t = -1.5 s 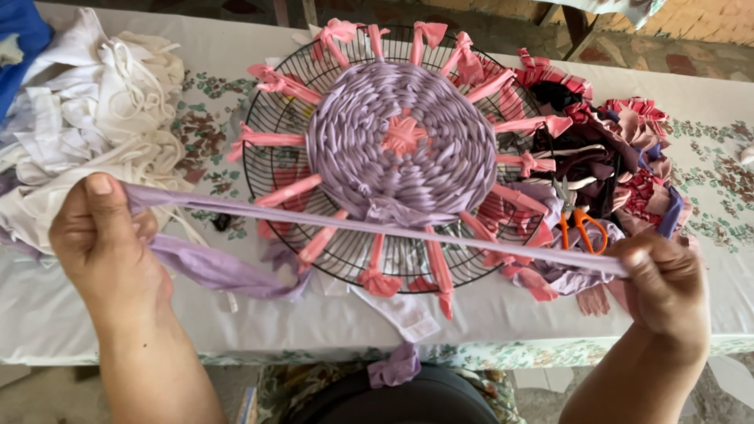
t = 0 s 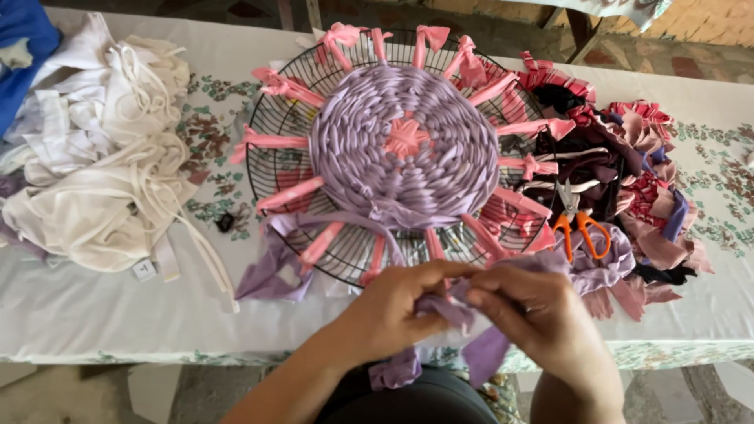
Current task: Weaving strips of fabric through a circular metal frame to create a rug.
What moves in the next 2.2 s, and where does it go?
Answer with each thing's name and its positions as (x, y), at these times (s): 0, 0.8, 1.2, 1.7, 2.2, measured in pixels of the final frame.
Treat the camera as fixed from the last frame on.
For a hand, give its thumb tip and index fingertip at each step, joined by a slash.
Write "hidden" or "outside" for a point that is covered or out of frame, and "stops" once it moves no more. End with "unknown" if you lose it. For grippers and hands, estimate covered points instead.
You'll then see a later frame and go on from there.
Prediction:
long lavender fabric strip: (395, 250) (386, 243) (392, 243) (380, 231) (310, 234)
lavender fabric piece: (595, 261) (595, 261) (592, 251) (579, 260) (514, 252)
left hand: (447, 329)/(469, 277) (400, 280)/(409, 266) (413, 281)/(421, 273) (443, 295)/(453, 213) (316, 197)/(319, 187)
right hand: (475, 301)/(468, 295) (624, 217)/(641, 220) (691, 217)/(690, 223) (429, 263)/(435, 259) (505, 269)/(494, 258)

